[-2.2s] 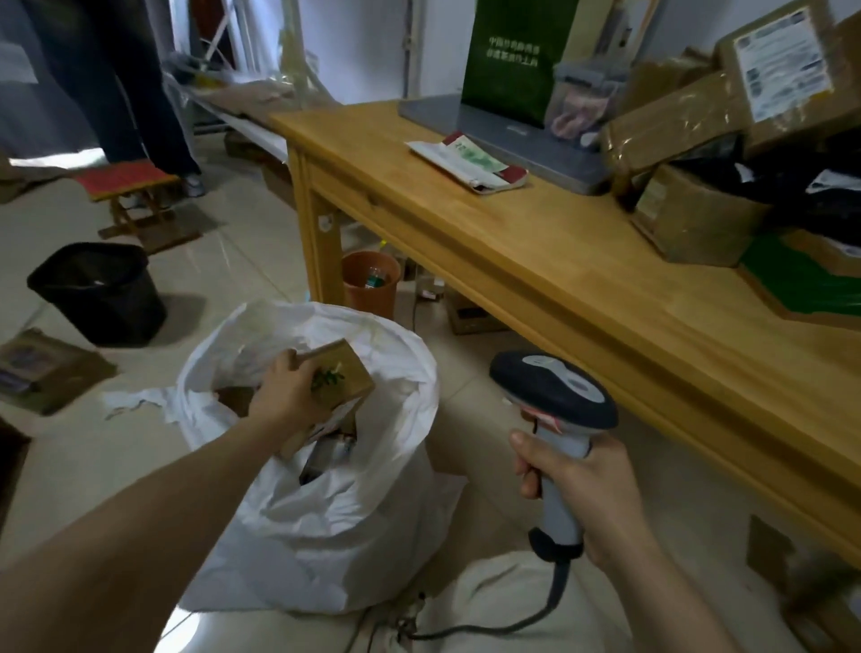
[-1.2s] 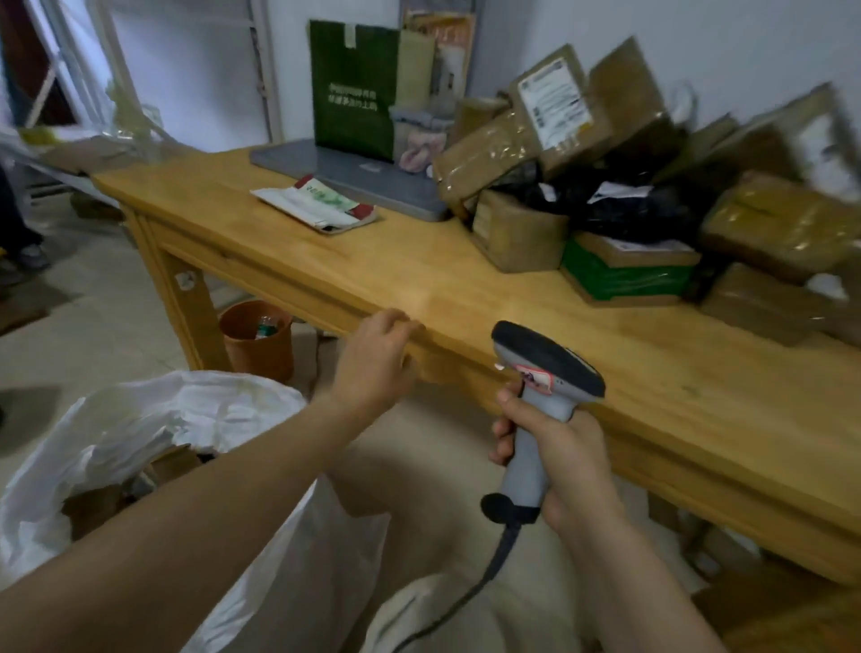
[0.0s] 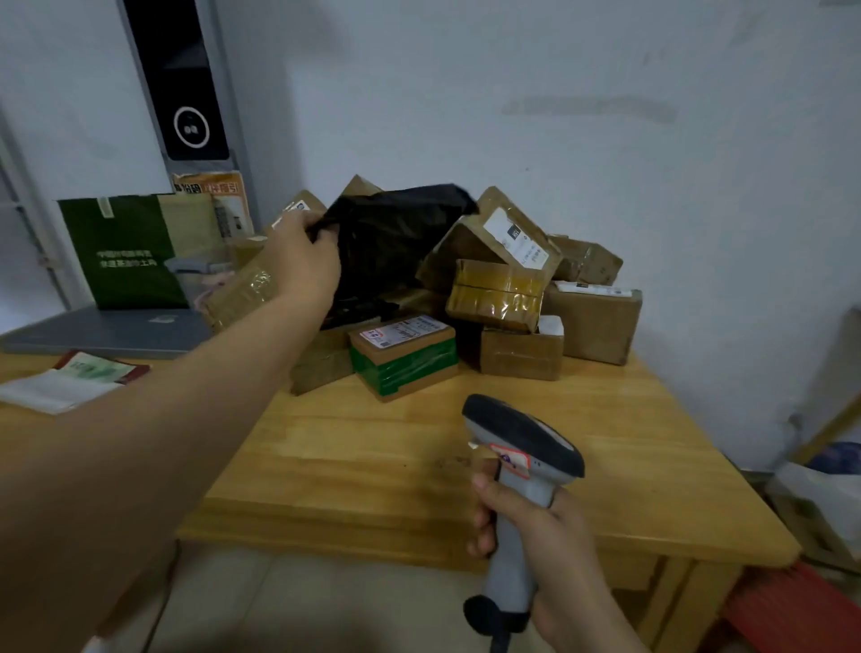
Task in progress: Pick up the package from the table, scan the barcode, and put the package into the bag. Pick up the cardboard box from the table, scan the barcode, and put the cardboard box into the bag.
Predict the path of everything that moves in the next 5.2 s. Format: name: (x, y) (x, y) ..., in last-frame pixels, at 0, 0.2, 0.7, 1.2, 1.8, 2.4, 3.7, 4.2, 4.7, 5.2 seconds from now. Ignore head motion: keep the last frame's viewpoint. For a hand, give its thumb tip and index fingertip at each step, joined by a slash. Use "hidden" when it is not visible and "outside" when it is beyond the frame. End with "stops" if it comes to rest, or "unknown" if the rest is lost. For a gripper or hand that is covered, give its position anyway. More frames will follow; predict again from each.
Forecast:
gray barcode scanner: (519, 495) (573, 532) (545, 581) (549, 575) (587, 595) (555, 611) (443, 638) outside (278, 634) (574, 470)
black plastic mailer package: (387, 245) (409, 342) (410, 463) (445, 460) (430, 448) (393, 415) (261, 448) outside outside outside
left hand: (322, 224)/(328, 215) (350, 412)/(370, 378) (404, 566)/(407, 515) (398, 425)/(394, 416) (381, 396)/(373, 379) (336, 376)/(337, 358) (175, 421)/(175, 407) outside (118, 584)/(90, 555) (474, 380)/(453, 331)
right hand: (466, 482)/(467, 483) (513, 508)/(514, 504) (484, 566)/(490, 567) (492, 551)/(496, 558) (513, 558)/(518, 568) (468, 566)/(484, 594) (362, 603)/(372, 615) outside (217, 618)/(229, 627) (510, 447)/(522, 447)

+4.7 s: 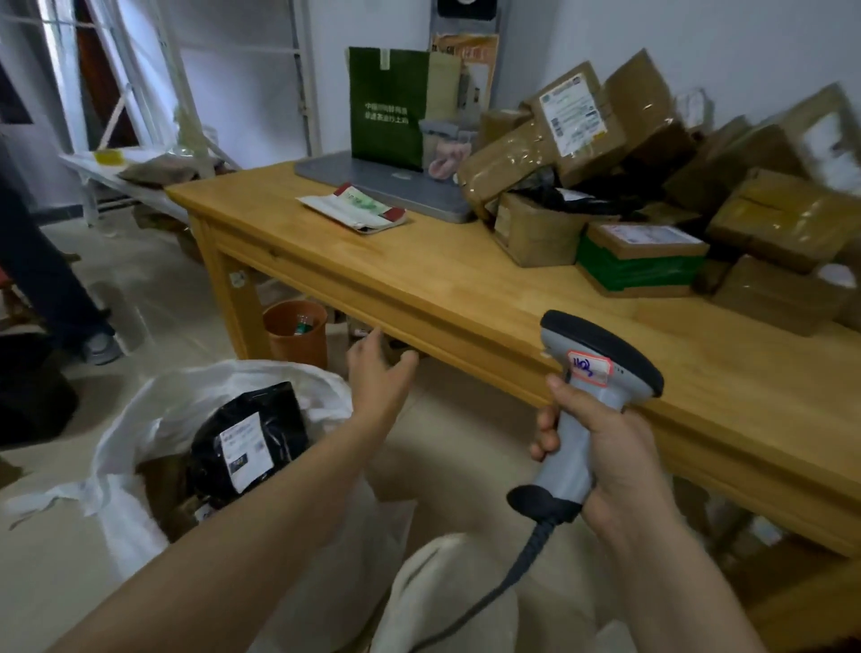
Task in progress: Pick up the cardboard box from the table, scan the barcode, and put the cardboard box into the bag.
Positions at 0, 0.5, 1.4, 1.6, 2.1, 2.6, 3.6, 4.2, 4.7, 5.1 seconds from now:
gray barcode scanner: (587, 408) outside outside outside (851, 490) (847, 471) (836, 454) (813, 440) (738, 423) (504, 422)
yellow-taped cardboard box: (786, 219) (786, 219) outside (797, 288) (669, 369) (651, 320) (627, 309) (616, 313) (568, 296) (241, 370)
left hand: (416, 348)/(389, 325) (741, 297)/(731, 242) (853, 273)/outside (808, 338)/(800, 214) (694, 439)/(615, 330) (619, 376)/(608, 277) (592, 361)/(584, 272) (585, 369)/(574, 278) (551, 355)/(511, 272) (269, 391)/(185, 390)
right hand: (537, 381)/(547, 390) (843, 349)/(851, 355) outside outside (778, 449)/(793, 452) (763, 433)/(779, 436) (774, 389)/(778, 409) (753, 381)/(751, 396) (690, 372)/(671, 376) (461, 399)/(459, 395)

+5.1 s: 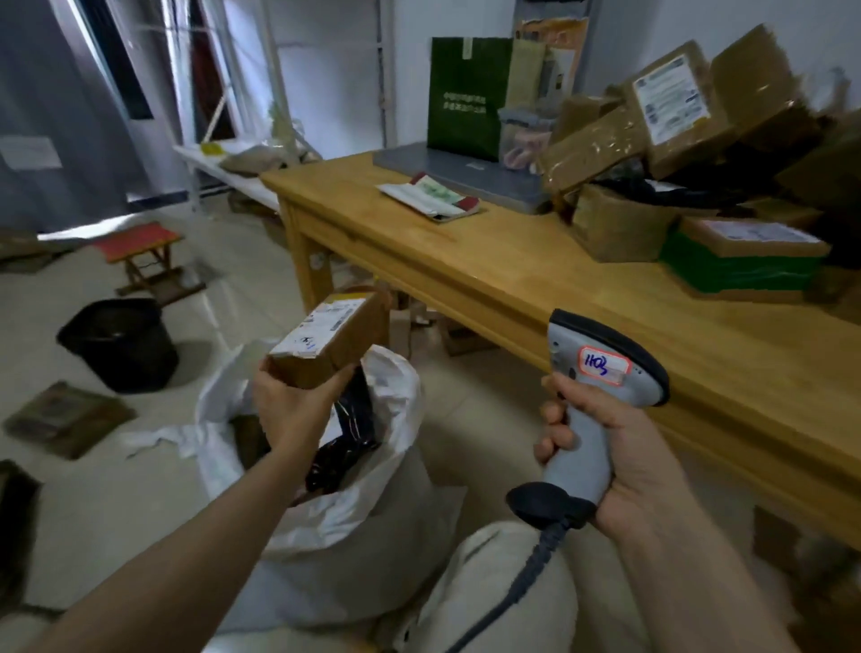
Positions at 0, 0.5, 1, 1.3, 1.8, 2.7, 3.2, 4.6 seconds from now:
gray barcode scanner: (589, 411) (482, 395) (671, 338) (821, 313) outside outside (805, 404) (750, 368)
yellow-taped cardboard box: (327, 339) (266, 414) stops
green-taped cardboard box: (744, 256) (744, 256) (744, 256) (744, 256) (769, 281) (708, 300) (612, 249) (567, 251)
left hand: (352, 361)/(280, 352) (325, 431)/(248, 453) (566, 286)/(529, 243) (713, 257)/(689, 212) (789, 287)/(777, 260) (699, 328)/(639, 280) (594, 277)/(566, 228) (549, 283)/(514, 234)
right hand: (546, 383)/(542, 380) (445, 379)/(449, 380) (620, 312)/(620, 315) (767, 283)/(768, 286) outside/(852, 323) (823, 370)/(828, 371) (721, 380)/(741, 390) (669, 350)/(686, 360)

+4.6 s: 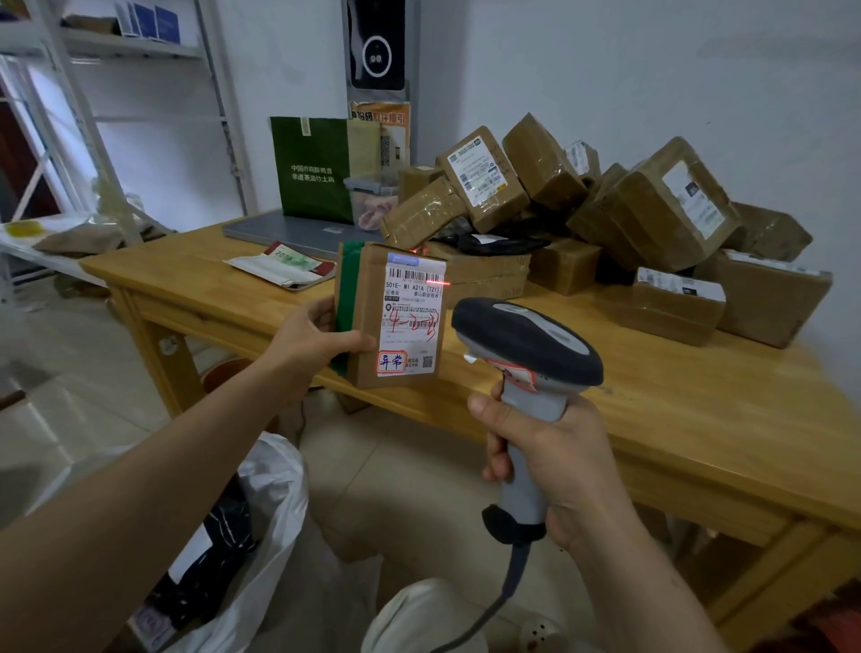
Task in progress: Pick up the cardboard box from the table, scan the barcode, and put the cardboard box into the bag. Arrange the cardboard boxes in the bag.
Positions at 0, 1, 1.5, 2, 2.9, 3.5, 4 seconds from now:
gray barcode scanner: (527, 404) (311, 506) (301, 486) (301, 444) (286, 475) (322, 500) (380, 404)
green-taped cardboard box: (391, 316) (187, 524) (204, 522) (263, 565) stops
large white woven sack: (229, 552) (172, 550) (180, 528) (178, 535) (127, 593) (131, 607) (293, 524)
left hand: (380, 348)/(350, 303) (196, 535)/(161, 508) (218, 525)/(177, 506) (138, 572)/(86, 576) (48, 612)/(36, 616) (95, 638)/(33, 633) (286, 416)/(271, 401)
right hand: (468, 400)/(483, 405) (277, 512)/(295, 513) (273, 490)/(286, 489) (269, 452)/(282, 437) (244, 480)/(266, 472) (293, 502)/(313, 498) (352, 374)/(335, 389)

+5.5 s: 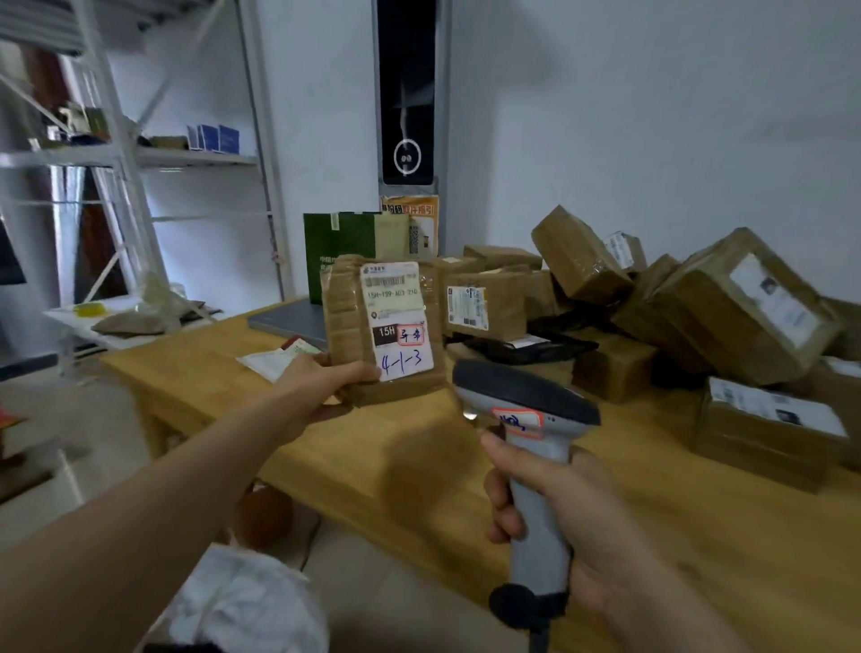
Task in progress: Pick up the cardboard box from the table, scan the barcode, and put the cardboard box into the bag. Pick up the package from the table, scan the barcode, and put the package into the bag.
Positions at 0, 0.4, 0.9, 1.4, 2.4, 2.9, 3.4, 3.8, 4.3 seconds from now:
gray barcode scanner: (531, 471) (591, 638) outside outside outside outside (674, 478) (684, 473) (856, 638)
cardboard box marked 4-1-3: (385, 330) (419, 456) (443, 466) (439, 483) outside outside stops
flat black plastic mailer package: (531, 346) (531, 346) (531, 346) (531, 346) (531, 346) (531, 346) (531, 346) (555, 328) (573, 334)
worn clear-taped cardboard box: (538, 370) (538, 370) (538, 370) (538, 370) (538, 370) (538, 370) (538, 370) (538, 370) (584, 464)
left hand: (379, 378)/(362, 369) (416, 507)/(390, 485) (424, 510)/(386, 459) (421, 508)/(381, 456) outside (244, 607)/(245, 583) (502, 385)/(474, 345) (518, 322)/(512, 327) (530, 268)/(532, 289)
right hand: (469, 449)/(476, 463) (501, 628)/(528, 641) (547, 650)/outside (543, 643)/outside outside outside (609, 467)/(618, 462) (631, 462)/(616, 452) (762, 613)/(751, 586)

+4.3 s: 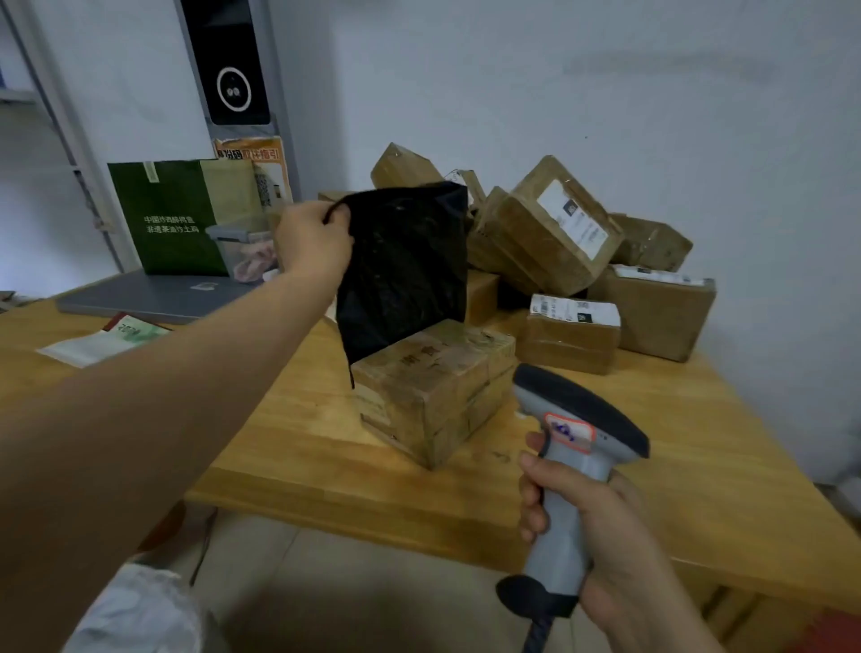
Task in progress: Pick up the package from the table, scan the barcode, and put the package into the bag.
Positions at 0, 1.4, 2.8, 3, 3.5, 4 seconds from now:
gray barcode scanner: (569, 474) (514, 555) (389, 568) (353, 585) (312, 620) (292, 622)
flat black plastic mailer package: (401, 269) (360, 475) (250, 436) (207, 441) (141, 465) (106, 482)
worn clear-taped cardboard box: (433, 390) (445, 374) stops
left hand: (337, 204)/(347, 227) (353, 458)/(378, 439) (247, 388)/(248, 369) (211, 383)/(211, 367) (163, 390)/(161, 374) (153, 396)/(141, 387)
right hand: (507, 474)/(511, 456) (453, 549)/(463, 547) (317, 574)/(331, 563) (277, 589)/(295, 594) (224, 617)/(246, 636) (205, 614)/(229, 645)

